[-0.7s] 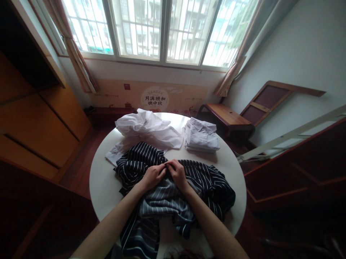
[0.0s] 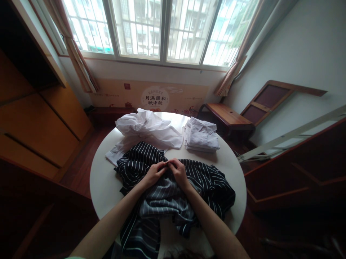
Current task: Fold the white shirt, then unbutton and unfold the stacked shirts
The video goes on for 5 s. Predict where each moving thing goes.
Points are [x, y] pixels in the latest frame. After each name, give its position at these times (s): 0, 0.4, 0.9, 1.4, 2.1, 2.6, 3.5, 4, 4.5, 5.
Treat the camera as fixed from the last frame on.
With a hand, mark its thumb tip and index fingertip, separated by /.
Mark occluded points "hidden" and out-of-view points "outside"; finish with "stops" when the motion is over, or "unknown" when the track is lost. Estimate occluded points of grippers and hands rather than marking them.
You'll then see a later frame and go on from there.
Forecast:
left hand: [167, 168]/[170, 168] [156, 158]/[158, 159] [151, 159]/[150, 165] [157, 164]/[162, 162] [164, 165]/[166, 163] [163, 165]/[165, 164] [165, 163]/[165, 167] [168, 166]/[168, 165] [168, 167]/[168, 167] [145, 151]/[145, 150]
right hand: [169, 163]/[166, 165] [180, 161]/[177, 164] [166, 166]/[169, 166] [168, 164]/[167, 164] [170, 163]/[167, 165] [166, 165]/[166, 166] [166, 167]/[165, 167] [169, 165]/[169, 166] [170, 165]/[171, 166] [184, 160]/[183, 161]

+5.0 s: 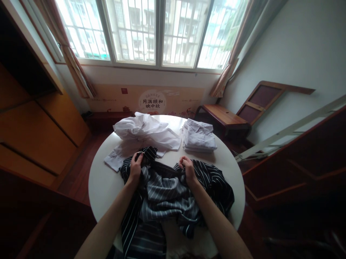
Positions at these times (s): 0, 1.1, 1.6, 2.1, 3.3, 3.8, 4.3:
black striped shirt: [167, 196] [166, 195] [164, 208] [155, 188] [142, 148] hidden hidden
left hand: [143, 154]/[143, 153] [121, 160]/[123, 161] [157, 207]/[163, 177] [138, 139]/[139, 139] [146, 122]/[146, 115] unknown
right hand: [182, 161]/[181, 163] [204, 168]/[202, 171] [170, 188]/[165, 182] [189, 153]/[190, 152] [196, 146]/[194, 140] [200, 145]/[196, 141] [201, 145]/[197, 141]

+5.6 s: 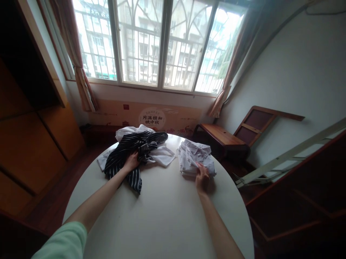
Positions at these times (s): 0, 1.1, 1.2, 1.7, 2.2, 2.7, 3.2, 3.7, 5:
white button-up shirt: [196, 157] [155, 204] [155, 205] [155, 209] stops
left hand: [140, 160]/[141, 151] [147, 181]/[151, 174] [149, 184]/[154, 179] [154, 190]/[154, 190] [160, 193]/[159, 195] [158, 195]/[159, 198] [159, 192]/[157, 195] [160, 191]/[159, 191] [160, 198]/[158, 197]
right hand: [198, 169]/[195, 164] [169, 191]/[167, 189] [169, 191]/[167, 190] [159, 195]/[160, 198] [157, 197]/[157, 199] [159, 198]/[160, 204] [161, 197]/[162, 204] [162, 196]/[164, 203] [163, 195]/[163, 198]

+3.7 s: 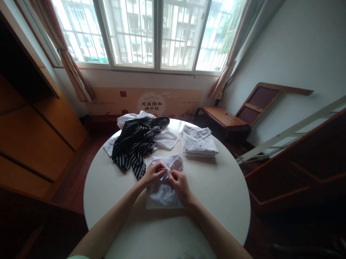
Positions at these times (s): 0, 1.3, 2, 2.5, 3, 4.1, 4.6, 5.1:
white button-up shirt: [164, 186] [165, 187] [165, 187] [167, 183] [167, 173] [168, 177] [168, 179] [172, 175]
left hand: [167, 171]/[166, 171] [167, 177]/[166, 175] [167, 176]/[165, 174] [161, 165]/[156, 165] [149, 157]/[151, 158] [162, 168]/[163, 167] [167, 185]/[171, 181] [161, 170]/[164, 168]
right hand: [169, 175]/[171, 180] [170, 173]/[171, 176] [172, 173]/[173, 177] [181, 168]/[184, 172] [191, 163]/[189, 167] [173, 175]/[172, 164] [175, 177]/[174, 169] [185, 168]/[186, 163]

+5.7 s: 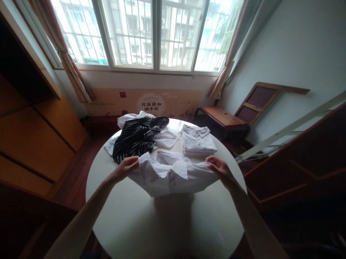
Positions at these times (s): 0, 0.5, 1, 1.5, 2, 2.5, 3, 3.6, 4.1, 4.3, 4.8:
white button-up shirt: [172, 176] [173, 186] [175, 179] [177, 183] [175, 178] [171, 187] [171, 193] [172, 188] [171, 189] [172, 190] [173, 198]
left hand: [142, 164]/[141, 167] [134, 189]/[135, 188] unknown
right hand: [206, 165]/[206, 164] [217, 194]/[213, 188] [222, 172]/[220, 161] [231, 174]/[225, 168] [229, 157]/[226, 154] [210, 181]/[209, 181] [194, 189]/[189, 184] [213, 179]/[216, 181] [175, 158]/[173, 150] [173, 155]/[171, 146] [171, 170]/[174, 174]

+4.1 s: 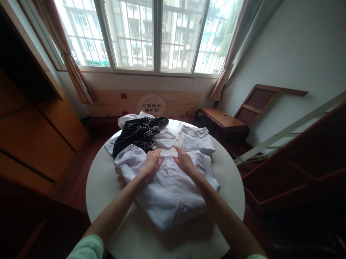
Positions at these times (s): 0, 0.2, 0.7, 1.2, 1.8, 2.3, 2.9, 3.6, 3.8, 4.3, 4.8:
white button-up shirt: [169, 187] [170, 188] [171, 196] [172, 196] [171, 196] [171, 196] [172, 195] stops
left hand: [162, 159]/[162, 153] [161, 163]/[164, 162] [162, 175]/[166, 177] [168, 171]/[170, 167] [168, 171]/[171, 171] [168, 171]/[172, 171] [160, 163]/[161, 160] [164, 172]/[167, 164] [165, 172]/[168, 166] [166, 170]/[169, 165] [165, 169]/[167, 172]
right hand: [174, 158]/[172, 149] [172, 155]/[170, 146] [169, 169]/[173, 173] [173, 168]/[173, 172] [172, 168]/[172, 170] [172, 166]/[174, 169] [181, 159]/[181, 161] [166, 170]/[171, 170] [168, 168]/[170, 168] [170, 168]/[168, 170] [169, 170]/[169, 174]

